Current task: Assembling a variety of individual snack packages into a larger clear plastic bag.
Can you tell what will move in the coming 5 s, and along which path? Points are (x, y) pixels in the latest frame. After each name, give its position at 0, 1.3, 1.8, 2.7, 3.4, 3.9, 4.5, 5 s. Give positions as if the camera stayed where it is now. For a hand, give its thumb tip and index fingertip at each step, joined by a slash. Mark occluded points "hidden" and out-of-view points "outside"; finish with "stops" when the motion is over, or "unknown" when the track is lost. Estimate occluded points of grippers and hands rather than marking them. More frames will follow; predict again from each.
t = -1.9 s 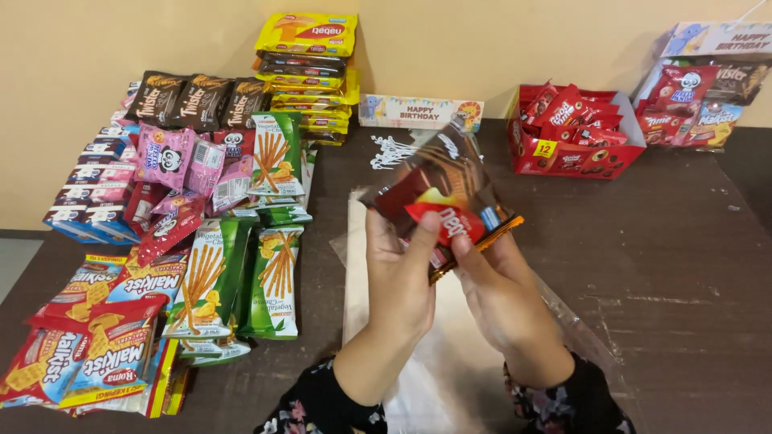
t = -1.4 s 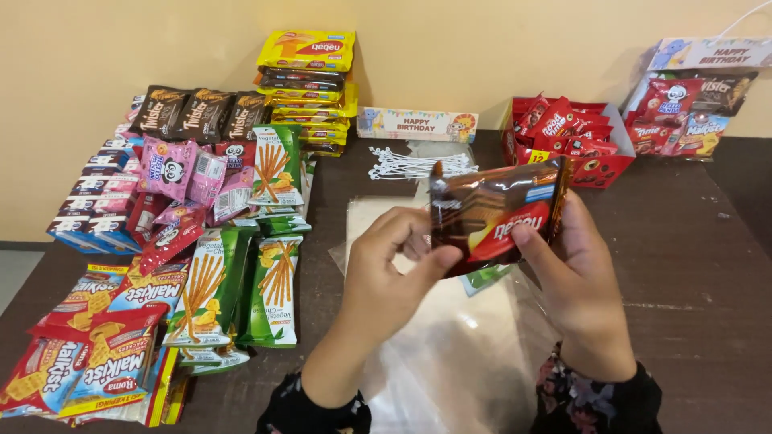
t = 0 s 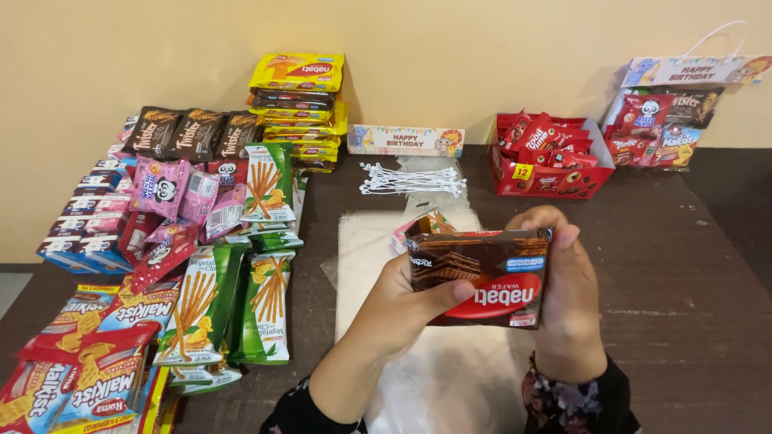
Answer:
brown Nabati wafer packet: (479, 278) (439, 231) (443, 236) (446, 235) (458, 260) (449, 273) (438, 282) (473, 235)
left hand: (468, 285)/(470, 250) (434, 246)/(430, 218) (462, 263)/(449, 221) (426, 263)/(429, 218) (448, 270)/(437, 216) (446, 264)/(441, 230) (440, 262)/(433, 245) (445, 274)/(407, 194)
right hand: (573, 227)/(525, 236) (522, 246)/(534, 186) (496, 253)/(508, 203) (459, 286)/(460, 254) (477, 285)/(468, 252) (473, 294)/(460, 251) (463, 300)/(447, 261) (489, 269)/(488, 230)

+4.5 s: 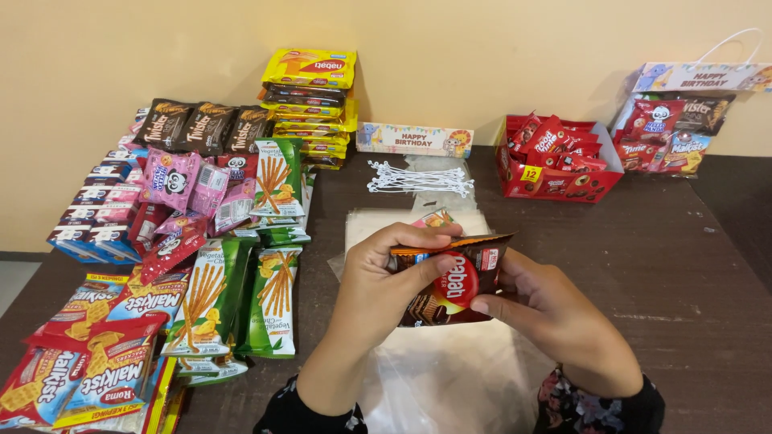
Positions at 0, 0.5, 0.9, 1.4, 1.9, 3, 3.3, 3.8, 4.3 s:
brown Nabati wafer packet: (449, 281) (485, 235) (487, 228) (490, 222) (496, 236) outside outside (619, 431) (602, 421)
clear plastic bag: (497, 329) (497, 329) (497, 329) (497, 329) (497, 329) (466, 335) stops
left hand: (452, 260)/(446, 244) (457, 272)/(420, 192) (462, 264)/(447, 221) (469, 262)/(445, 205) (459, 266)/(445, 215) outside outside outside outside
right hand: (473, 299)/(457, 260) (500, 270)/(499, 230) (503, 264)/(499, 222) (486, 272)/(493, 227) (518, 273)/(501, 239) outside outside outside/(646, 429) outside/(622, 418)

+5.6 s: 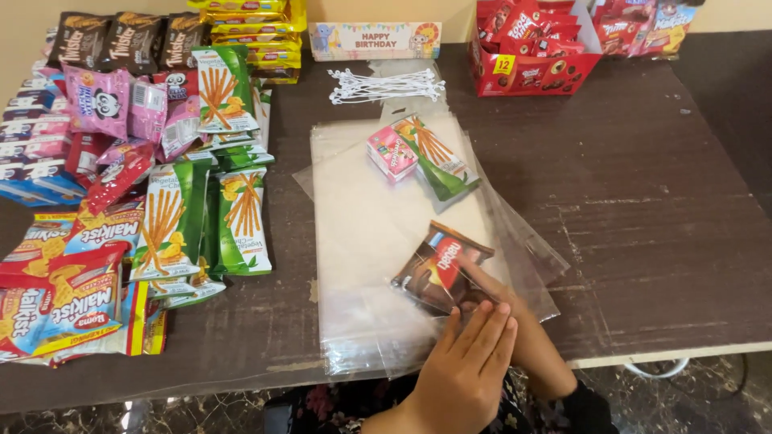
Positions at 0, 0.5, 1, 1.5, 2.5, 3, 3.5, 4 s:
brown Nabati wafer packet: (442, 269) (423, 267) (393, 242) (371, 213) (342, 186) (343, 184) (343, 184) (342, 175)
left hand: (501, 354)/(514, 324) (494, 359)/(507, 330) (501, 362)/(510, 333) (510, 365)/(512, 328) (523, 377)/(513, 328) (517, 382)/(507, 331) (513, 371)/(511, 329) (387, 201)/(368, 162)
right hand: (471, 291)/(460, 259) (435, 267)/(472, 222) (418, 280)/(408, 243) (391, 245)/(387, 212) (364, 241)/(353, 209) (365, 243)/(358, 206) (371, 247)/(364, 204) (390, 248)/(392, 205)

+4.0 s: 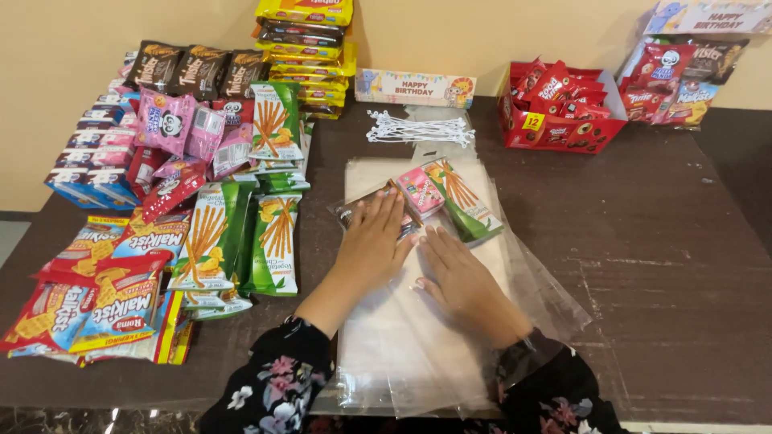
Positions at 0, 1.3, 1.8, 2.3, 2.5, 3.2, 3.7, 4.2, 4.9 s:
clear plastic bag: (452, 276) (445, 269) (445, 272) (438, 274) (436, 274) (434, 277) (432, 274) (430, 271) (436, 275)
left hand: (415, 239)/(400, 199) (408, 246)/(408, 208) (416, 246)/(411, 212) (413, 248)/(413, 218) (411, 247)/(413, 220) (374, 239)/(370, 201) (357, 236)/(348, 198) (454, 307)/(461, 262) (473, 374)/(488, 353)
right hand: (415, 284)/(419, 243) (477, 333)/(478, 281) (477, 418)/(485, 350) (474, 262)/(465, 237) (463, 242)/(459, 213) (481, 237)/(474, 215) (486, 236)/(484, 213) (504, 222)/(503, 203) (566, 369)/(556, 357)

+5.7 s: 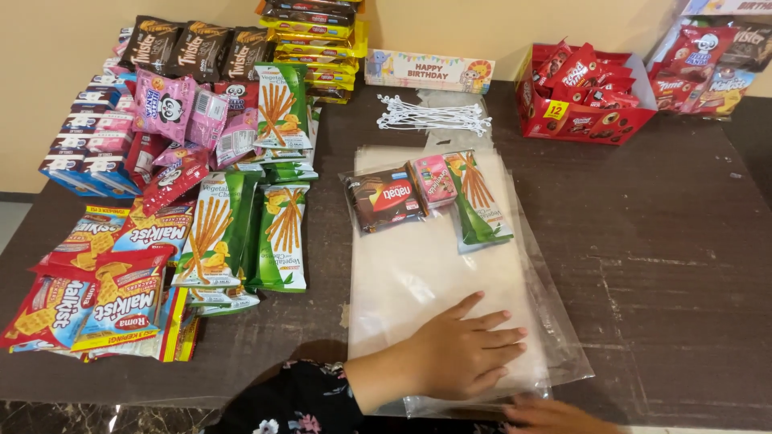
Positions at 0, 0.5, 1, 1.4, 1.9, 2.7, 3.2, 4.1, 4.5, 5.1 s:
left hand: (505, 370)/(522, 349) (531, 376)/(544, 347) (540, 377)/(556, 351) (535, 375)/(549, 349) (534, 377)/(553, 348) (532, 378)/(550, 350) (531, 378)/(546, 350) (508, 397)/(527, 360) stops
right hand: outside/(512, 429) (422, 302)/(417, 261) (393, 254)/(386, 218) (391, 250)/(382, 215) (399, 267)/(400, 221) (415, 259)/(426, 214) (416, 275)/(419, 231) (596, 373)/(592, 346) (573, 308)/(573, 298) (568, 317)/(576, 299)

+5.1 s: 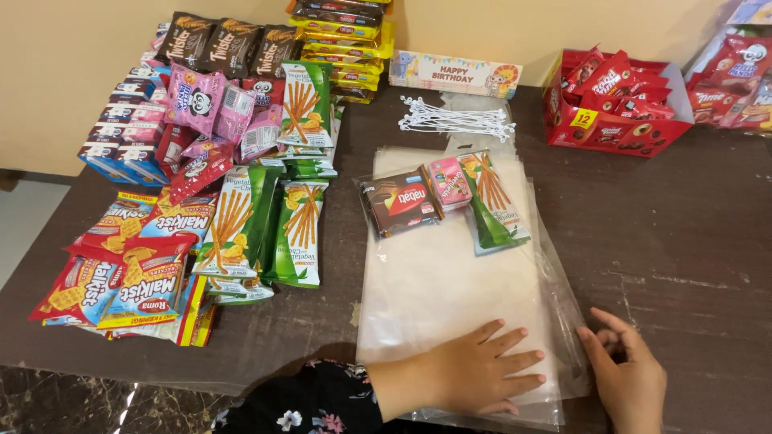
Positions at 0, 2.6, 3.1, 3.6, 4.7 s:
dark brown Twister packet: (187, 40) (187, 40) (234, 93) (290, 154) (567, 368)
right hand: (585, 333)/(595, 315) (601, 358)/(580, 348) (601, 324)/(581, 315) (618, 331)/(607, 313) (592, 406)/(597, 372)

